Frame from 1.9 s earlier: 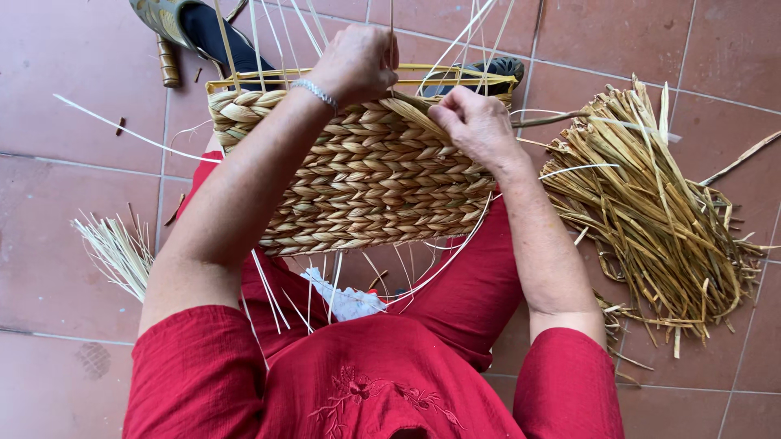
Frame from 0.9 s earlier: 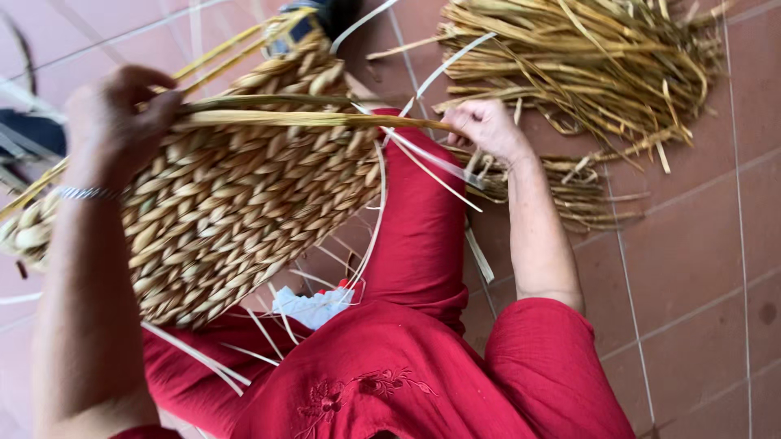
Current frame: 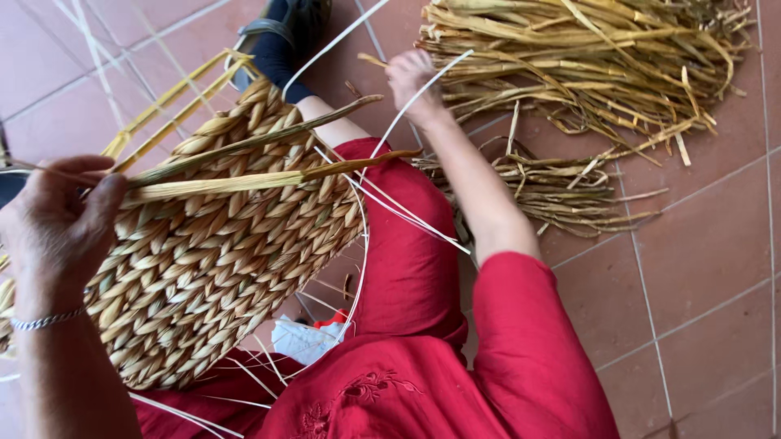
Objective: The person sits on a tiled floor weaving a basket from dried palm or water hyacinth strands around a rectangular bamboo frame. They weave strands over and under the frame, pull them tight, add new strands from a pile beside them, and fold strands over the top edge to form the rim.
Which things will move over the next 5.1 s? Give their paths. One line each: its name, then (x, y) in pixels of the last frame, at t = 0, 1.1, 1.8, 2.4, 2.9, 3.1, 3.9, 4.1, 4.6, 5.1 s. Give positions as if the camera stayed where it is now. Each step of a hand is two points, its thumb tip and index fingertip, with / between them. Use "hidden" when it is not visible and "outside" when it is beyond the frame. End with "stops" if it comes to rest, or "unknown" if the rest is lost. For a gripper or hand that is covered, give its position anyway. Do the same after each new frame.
woven basket on rectangular frame: (207, 238) (162, 248) (174, 247) (163, 255) (164, 251) (165, 250) (167, 253) (171, 248) (161, 245) (171, 247)
golden dried weaving strands: (262, 180) (198, 121) (193, 149) (199, 118) (188, 92) (182, 99) (193, 127) (213, 125) (191, 99) (234, 110)
thin brown dried strand: (427, 76) (256, 86) (271, 87) hidden hidden hidden hidden hidden hidden hidden
left hand: (121, 178)/(103, 166) (126, 197)/(110, 200) (122, 128)/(69, 77) (129, 135)/(130, 120) (159, 132)/(129, 118) (137, 139)/(117, 125) (127, 121)/(53, 79) (136, 115)/(93, 71) (182, 137)/(167, 94) (166, 113)/(153, 108)
right hand: (385, 65)/(382, 66) (135, 146)/(151, 137) (185, 168)/(158, 141) (196, 113)/(205, 101) (195, 78)/(201, 64) (193, 94)/(200, 76) (192, 127)/(203, 106) (238, 139)/(229, 121) (179, 82)/(176, 80) (224, 72)/(221, 56)

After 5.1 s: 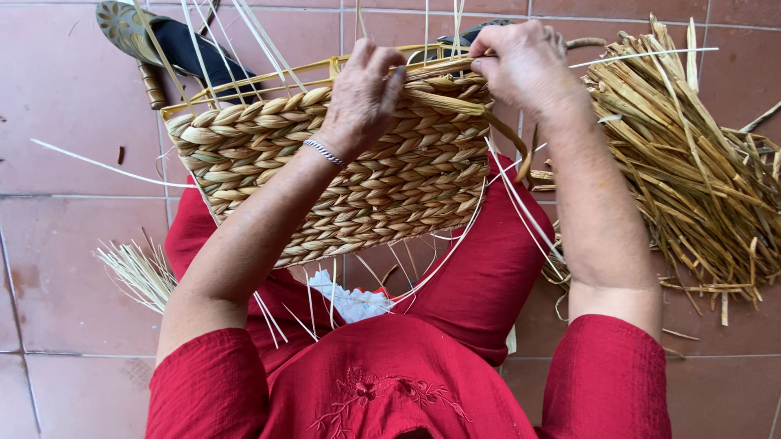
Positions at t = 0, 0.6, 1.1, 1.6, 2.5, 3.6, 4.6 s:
golden dried weaving strands: (451, 98) (438, 112) (465, 106) (454, 113) (467, 78) (477, 98) (488, 79)
left hand: (406, 75)/(400, 68) (392, 74)/(388, 65) (395, 65)/(383, 10) (412, 66)/(419, 58) (418, 82)/(415, 74) (435, 70)/(449, 58) (431, 97)/(435, 87)
right hand: (465, 70)/(469, 59) (421, 94)/(441, 87) (540, 98)/(556, 98) (474, 124)/(482, 114) (453, 76)/(466, 68) (493, 110)/(496, 93) (462, 76)/(485, 66)

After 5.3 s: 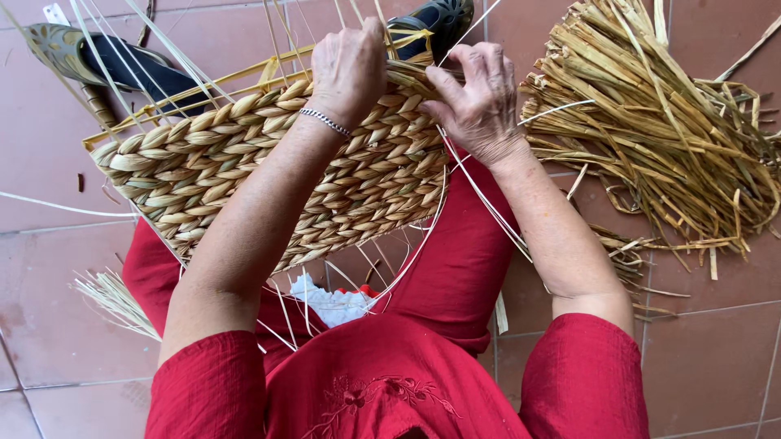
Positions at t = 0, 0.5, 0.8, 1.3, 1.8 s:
golden dried weaving strands: (421, 79) (433, 67) (432, 71) (434, 71) (444, 74)
left hand: (378, 45)/(372, 27) (388, 77)/(400, 53) (409, 64)/(400, 48) (391, 67)/(388, 58) (373, 9)/(381, 26)
right hand: (429, 101)/(434, 72) (446, 56)/(460, 52) (440, 35)/(457, 34) (420, 50)/(443, 41) (479, 69)/(489, 65)

